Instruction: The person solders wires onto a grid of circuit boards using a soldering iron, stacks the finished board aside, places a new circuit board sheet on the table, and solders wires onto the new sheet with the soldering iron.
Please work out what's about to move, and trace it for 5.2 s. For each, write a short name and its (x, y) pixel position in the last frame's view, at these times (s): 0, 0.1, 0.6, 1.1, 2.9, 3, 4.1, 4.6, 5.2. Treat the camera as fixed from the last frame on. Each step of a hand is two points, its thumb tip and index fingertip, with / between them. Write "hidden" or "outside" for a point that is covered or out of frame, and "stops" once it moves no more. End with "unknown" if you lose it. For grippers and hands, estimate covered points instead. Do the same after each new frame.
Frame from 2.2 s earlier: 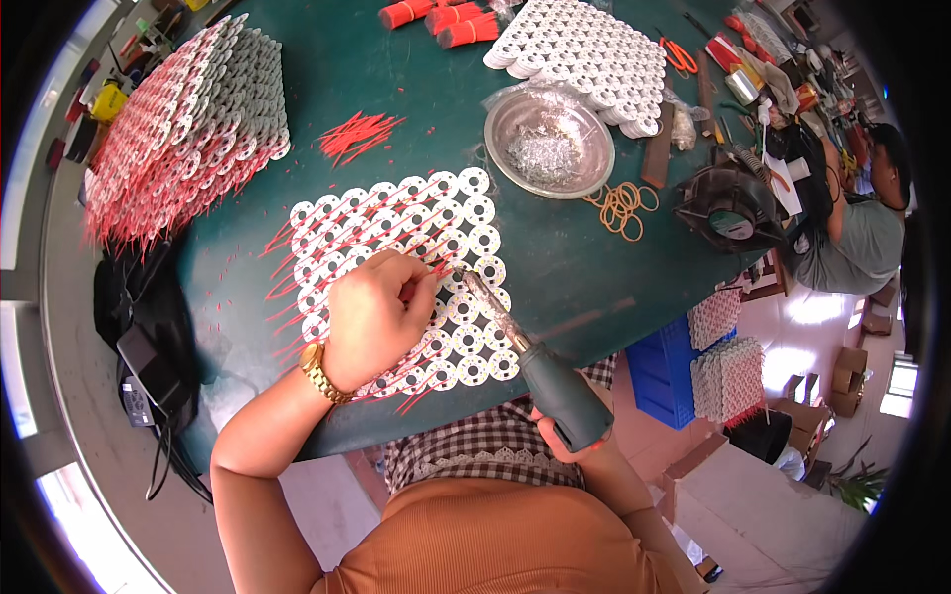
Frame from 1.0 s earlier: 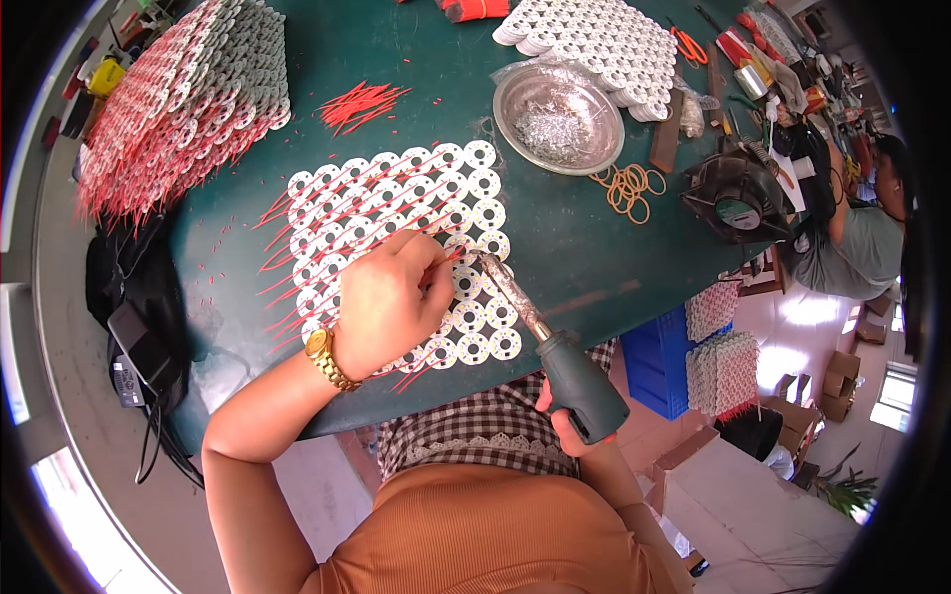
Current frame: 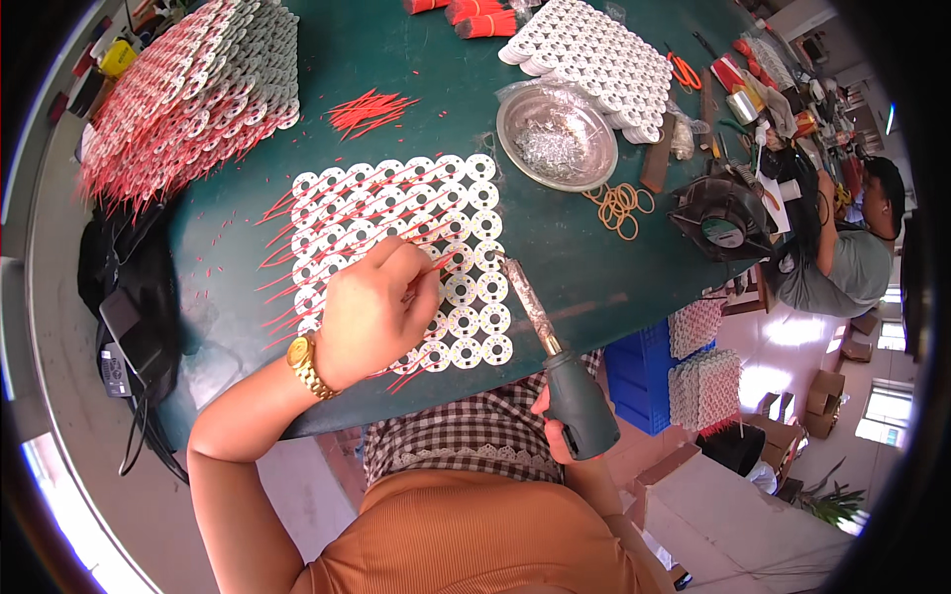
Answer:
soldering iron with dark green handle: (559, 361) (553, 362) (531, 376) (522, 377) (527, 382) (527, 382) (546, 390) (542, 385) (551, 391)
small bunch of red wires: (440, 263) (441, 280) (442, 290) (441, 292) (453, 288) stops
left hand: (428, 275)/(423, 273) (428, 291)/(422, 294) (422, 300)/(418, 304) (422, 298)/(417, 303) (442, 297)/(432, 297) stops
right hand: (535, 416)/(539, 404) (533, 418)/(537, 407) (516, 433)/(529, 395) (509, 429)/(521, 400) (514, 428)/(524, 399) (514, 431)/(526, 401) (546, 444)/(531, 427) (514, 440)/(528, 411) (540, 438)/(540, 427)

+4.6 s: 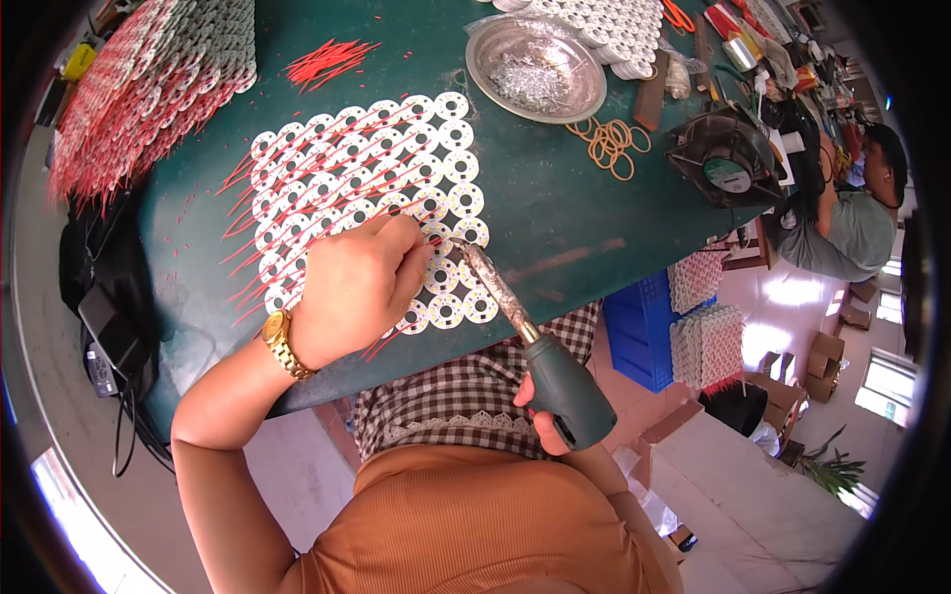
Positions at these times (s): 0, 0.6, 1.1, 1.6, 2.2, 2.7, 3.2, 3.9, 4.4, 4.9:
soldering iron with dark green handle: (536, 345) (546, 351) (543, 361) (512, 362) (531, 368) (537, 370) (525, 374) (552, 359) (555, 333) (533, 338)
small bunch of red wires: (432, 241) (431, 243) (424, 274) (427, 271) (428, 270) hidden hidden hidden hidden hidden
left hand: (419, 251)/(409, 250) (420, 251)/(407, 253) (410, 278)/(401, 279) (412, 280)/(397, 285) (412, 278)/(399, 279) (428, 288)/(413, 291) (431, 291)/(416, 289) (431, 290)/(420, 286) (410, 259)/(394, 255) (310, 63)/(309, 67)
right hand: (509, 406)/(523, 373) (536, 403)/(536, 391) (521, 396)/(531, 372) (506, 424)/(510, 395) (512, 413)/(523, 381) (516, 419)/(526, 388) (511, 436)/(523, 399) (536, 414)/(534, 389) (536, 393)/(538, 381) (508, 394)/(520, 357)

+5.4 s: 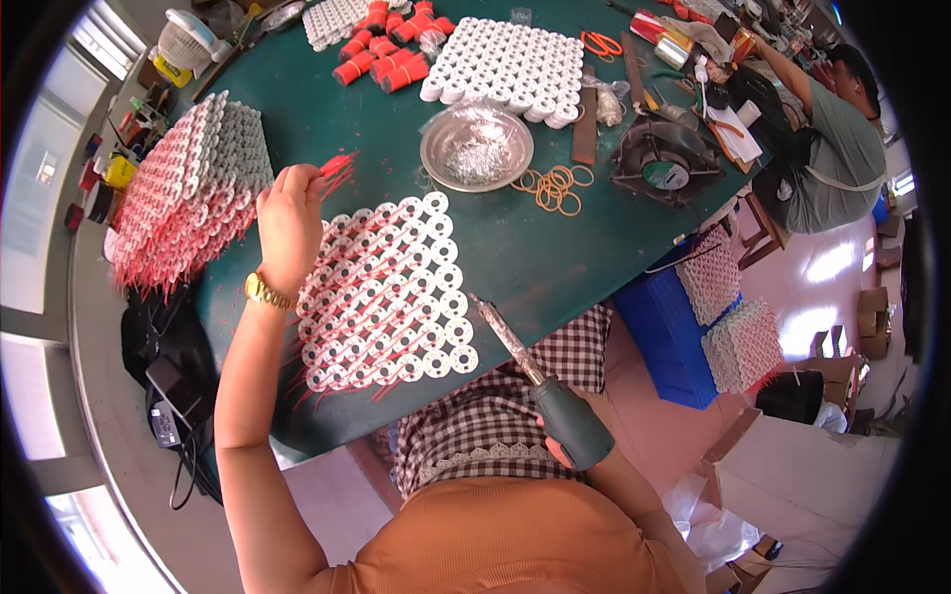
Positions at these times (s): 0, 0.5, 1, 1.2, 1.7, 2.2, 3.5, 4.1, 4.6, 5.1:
soldering iron with dark green handle: (541, 383) (548, 412) (542, 434) (542, 434) (539, 433) (562, 420) (543, 434) (574, 437) (581, 417) (575, 435)
small bunch of red wires: (327, 175) (425, 365) (425, 365) (425, 365) (424, 368) (389, 345) (437, 367) (434, 364) (457, 377) (453, 361)
left hand: (318, 184)/(316, 183) (413, 370)/(410, 374) (406, 375)/(401, 380) (407, 374)/(404, 379) (408, 374)/(404, 379) (379, 353)/(378, 359) (425, 372)/(423, 373) (422, 375)/(422, 373) (443, 385)/(440, 376) (441, 368)/(440, 370)
right hand: (530, 428)/(535, 408) (535, 461)/(534, 443) (534, 474)/(542, 439) (539, 478)/(542, 459) (535, 469)/(543, 457) (541, 458)/(543, 451) (546, 478)/(552, 448) (557, 476)/(567, 455) (570, 442)/(568, 446) (557, 478)/(565, 444)

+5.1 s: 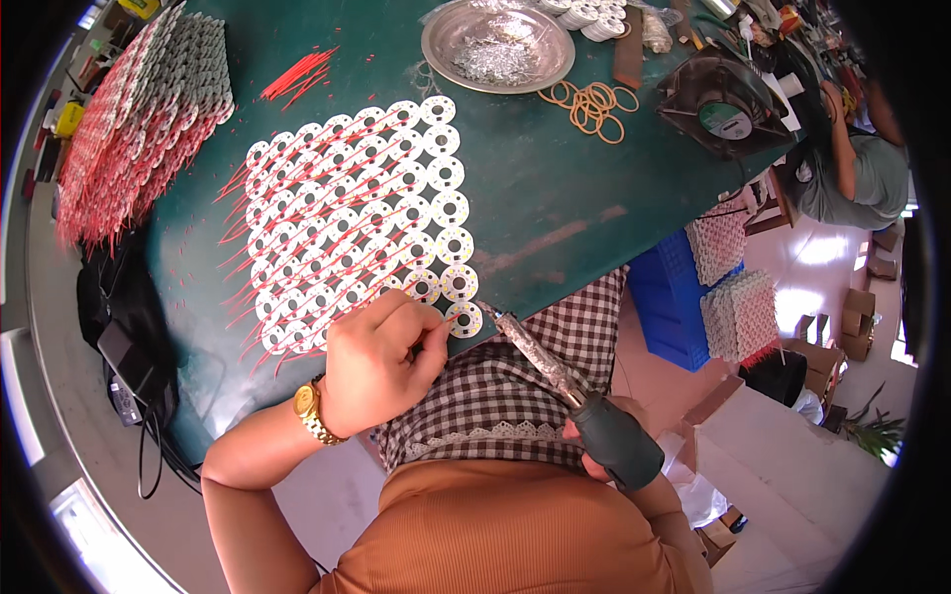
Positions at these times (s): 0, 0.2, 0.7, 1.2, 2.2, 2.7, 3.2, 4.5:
soldering iron with dark green handle: (581, 402) (577, 402) (564, 406) (566, 407) (565, 406) (571, 404) (578, 380) (539, 371)
left hand: (434, 326)/(433, 330) (435, 322)/(431, 326) (433, 322)/(429, 329) (435, 321)/(430, 329) (441, 335)/(440, 339) (447, 331)/(444, 337) (421, 326)/(417, 325) (271, 128)/(269, 127)
right hand: (559, 450)/(569, 412) (557, 447)/(569, 415) (558, 441)/(569, 411) (557, 446)/(569, 428) (562, 451)/(571, 414) (567, 450)/(577, 415) (569, 404)/(572, 413) (529, 404)/(534, 375)

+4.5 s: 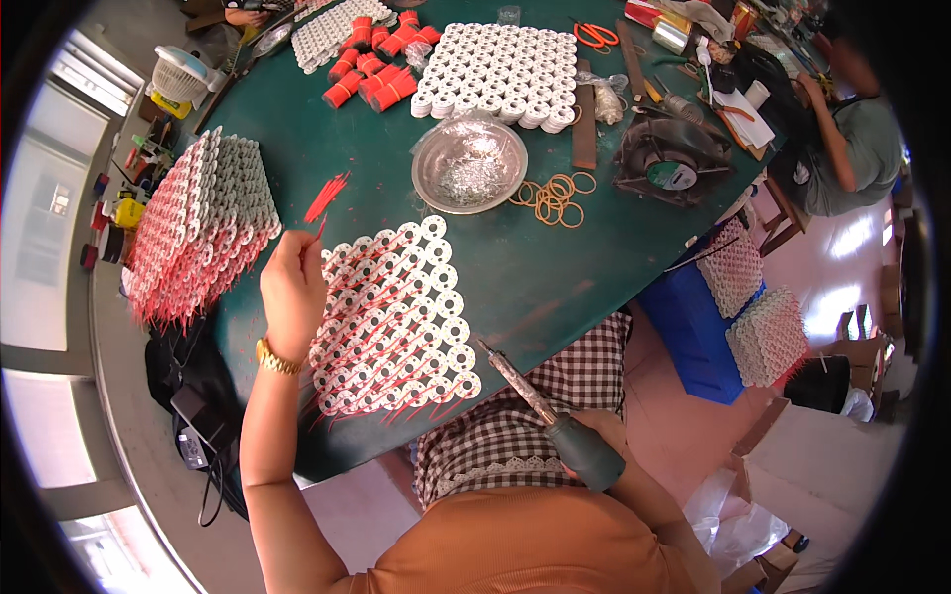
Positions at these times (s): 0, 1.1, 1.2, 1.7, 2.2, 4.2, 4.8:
soldering iron with dark green handle: (554, 422) (561, 418) (560, 415) (554, 414) (560, 416) (579, 395) (573, 392)
small bunch of red wires: (321, 229) (445, 351) (446, 352) (451, 352) (453, 350) (444, 340) (449, 336)
left hand: (311, 246)/(310, 245) (431, 364)/(429, 367) (433, 366)/(430, 368) (437, 366)/(435, 371) (438, 365)/(436, 367) (425, 353)/(423, 352) (440, 343)/(436, 347)
right hand: (548, 451)/(550, 426) (558, 459)/(559, 434) (558, 461)/(562, 429) (556, 466)/(558, 436) (557, 468)/(563, 435) (570, 446)/(571, 430) (565, 445)/(567, 426)

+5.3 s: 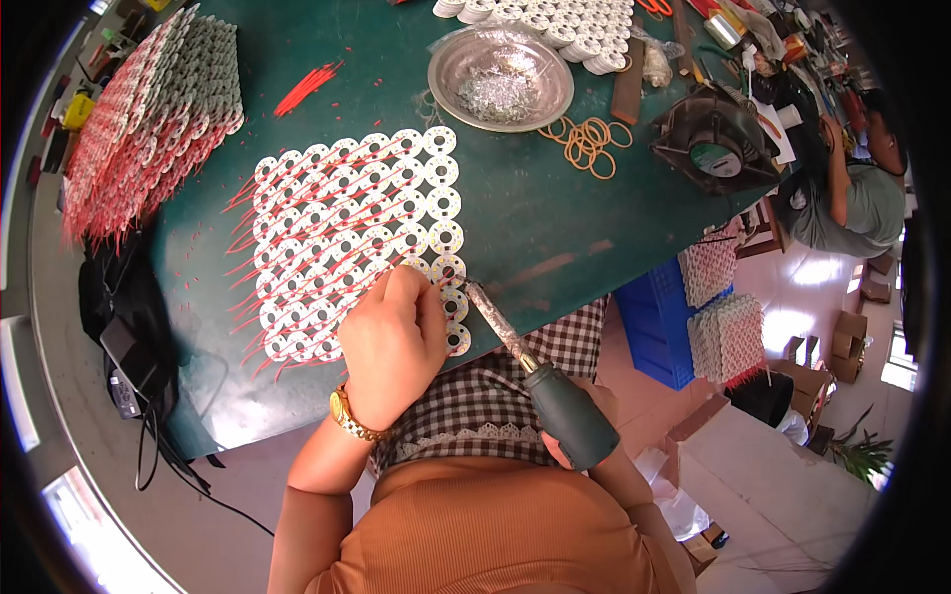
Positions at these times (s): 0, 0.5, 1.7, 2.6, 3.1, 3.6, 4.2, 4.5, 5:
soldering iron with dark green handle: (535, 370) (553, 379) (532, 360) (538, 352) (543, 352) (533, 334) (545, 349) (527, 337) (528, 329)
white circuit board grid sheet: (358, 245) (358, 245) (358, 245) (358, 245) (358, 245) (350, 284) (339, 301) stops
right hand: (531, 424)/(543, 395) (537, 425)/(547, 394) (523, 419)/(527, 389) (532, 408)/(542, 383) (531, 405)/(537, 386) (523, 393)/(529, 364) (569, 378)/(541, 370) (545, 378)/(526, 367) (516, 385)/(530, 346)

